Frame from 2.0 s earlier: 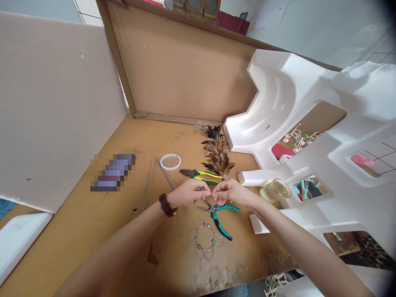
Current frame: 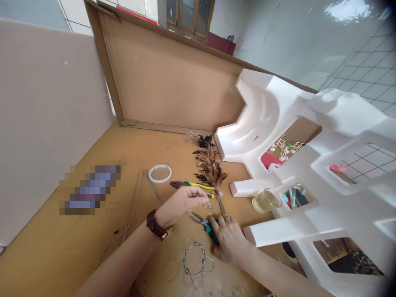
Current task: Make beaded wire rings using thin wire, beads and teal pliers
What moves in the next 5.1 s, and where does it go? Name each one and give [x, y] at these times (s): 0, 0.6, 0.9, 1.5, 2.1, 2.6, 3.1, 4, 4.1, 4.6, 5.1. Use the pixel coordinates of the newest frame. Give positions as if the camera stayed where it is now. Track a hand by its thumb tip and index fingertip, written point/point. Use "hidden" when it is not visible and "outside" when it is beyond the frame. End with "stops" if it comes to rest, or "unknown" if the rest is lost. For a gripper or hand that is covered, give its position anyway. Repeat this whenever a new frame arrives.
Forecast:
teal-handled needle-nose pliers: [210, 229] [223, 217] [240, 208] [237, 205] [236, 206] [237, 208] [240, 211] [244, 204] [244, 203] [231, 212] [230, 212]
short thin wire piece: [207, 203] [203, 203] [205, 205] [205, 206] [205, 206] [206, 208] [211, 209] [208, 205] [206, 206] [202, 210] [201, 209]
left hand: [210, 198]/[206, 201] [206, 195]/[203, 198] [207, 197]/[203, 199] [208, 198]/[203, 201] [208, 201]/[204, 202] [207, 203]/[204, 204] [211, 205]/[209, 210] [206, 203]/[195, 211] [206, 200]/[197, 211] [208, 198]/[200, 209] [208, 198]/[200, 209]
right hand: [215, 248]/[212, 218] [230, 227]/[227, 216] [245, 207]/[241, 197] [243, 204]/[239, 195] [242, 204]/[239, 195] [242, 206]/[238, 198] [257, 219]/[249, 217] [254, 209]/[245, 197] [252, 207]/[243, 195] [244, 208]/[233, 197] [244, 208]/[231, 198]

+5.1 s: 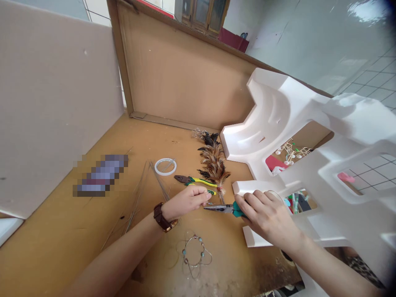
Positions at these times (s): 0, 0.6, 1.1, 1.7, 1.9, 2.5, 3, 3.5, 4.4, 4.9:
teal-handled needle-nose pliers: [234, 210] [231, 217] [219, 225] [220, 233] stops
beaded wire ring with loops: [194, 251] [194, 251] [194, 251] [194, 251] [194, 251] [194, 251] [195, 251] [203, 237] [206, 217] [204, 220]
short thin wire piece: [205, 205] [205, 201] [211, 204] [217, 208] [217, 210] [221, 209] [226, 213] [225, 210] hidden hidden
left hand: [213, 194]/[204, 204] [207, 194]/[202, 201] [209, 198]/[199, 205] [212, 208]/[201, 214] [213, 216]/[203, 221] [207, 218]/[199, 219] [194, 235]/[193, 232] [204, 221]/[201, 225] [216, 203]/[214, 205] [215, 202]/[212, 206]
right hand: [247, 208]/[235, 197] [235, 230]/[234, 225] [219, 231]/[223, 223] [224, 214]/[220, 214] [224, 206]/[218, 208] [225, 210]/[221, 211] [230, 214]/[226, 215] [229, 211]/[226, 211] [217, 205]/[213, 208] [213, 209]/[208, 213]

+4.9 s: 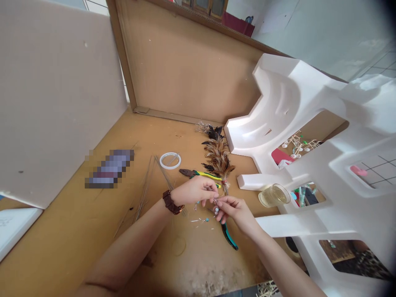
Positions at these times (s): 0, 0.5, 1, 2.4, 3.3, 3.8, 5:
beaded wire ring with loops: [209, 212] [211, 207] [228, 190] [218, 203] [219, 204] [220, 201] [223, 189]
left hand: [221, 195]/[217, 198] [222, 189]/[221, 189] [220, 180]/[223, 175] [216, 186]/[221, 183] [217, 184]/[218, 184] [219, 187]/[218, 190] [214, 176]/[211, 179]
right hand: [218, 202]/[214, 205] [222, 200]/[218, 204] [240, 191]/[236, 194] [229, 195]/[228, 198] [231, 194]/[229, 198] [231, 197]/[230, 198] [243, 191]/[233, 188]

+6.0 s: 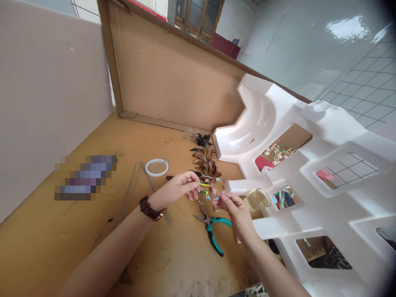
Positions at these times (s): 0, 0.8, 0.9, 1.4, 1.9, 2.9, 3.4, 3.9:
beaded wire ring with loops: [211, 191] [211, 217] [210, 216] [208, 208] [203, 210] [204, 211] [206, 205] [202, 210]
left hand: [201, 184]/[198, 186] [209, 202]/[211, 198] [210, 202]/[210, 205] [212, 194]/[208, 203] [211, 190]/[207, 199] [213, 200]/[213, 201] [209, 188]/[207, 191] [209, 187]/[209, 190]
right hand: [223, 196]/[217, 197] [214, 204]/[215, 213] [215, 203]/[215, 211] [224, 199]/[218, 194] [222, 203]/[219, 208] [212, 198]/[217, 208] [226, 195]/[221, 191] [212, 206]/[211, 206]

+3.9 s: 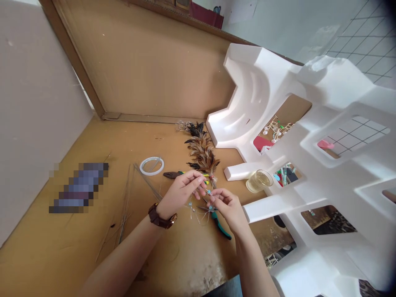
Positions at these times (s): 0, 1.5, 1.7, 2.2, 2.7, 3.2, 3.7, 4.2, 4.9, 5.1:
beaded wire ring with loops: [201, 202] [209, 204] [207, 204] [206, 205] [206, 205] [207, 208] [206, 209] [205, 209] [209, 208] [211, 211]
left hand: [204, 178]/[205, 181] [207, 181]/[210, 184] [206, 180]/[209, 183] [207, 181]/[209, 185] [207, 182]/[209, 185] [208, 183]/[211, 188] [208, 183]/[210, 188] [207, 182]/[211, 186] [208, 184]/[211, 187] [206, 189]/[215, 189]
right hand: [211, 196]/[210, 196] [223, 197]/[221, 187] [220, 199]/[220, 188] [219, 200]/[218, 194] [218, 200]/[218, 192] [213, 200]/[213, 194] [217, 199]/[216, 198] [222, 198]/[217, 195] [224, 199]/[216, 200] [228, 195]/[217, 198]

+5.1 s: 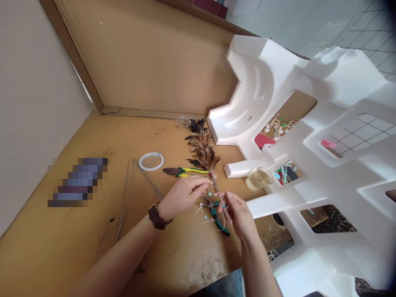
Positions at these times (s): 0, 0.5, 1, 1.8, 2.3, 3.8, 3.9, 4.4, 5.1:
right hand: [228, 192]/[217, 195] [214, 206]/[211, 201] [225, 202]/[221, 194] [226, 201]/[220, 190] [226, 202]/[220, 190] [220, 201]/[216, 191] [218, 200]/[215, 194] [219, 199]/[215, 198] [223, 198]/[222, 198]

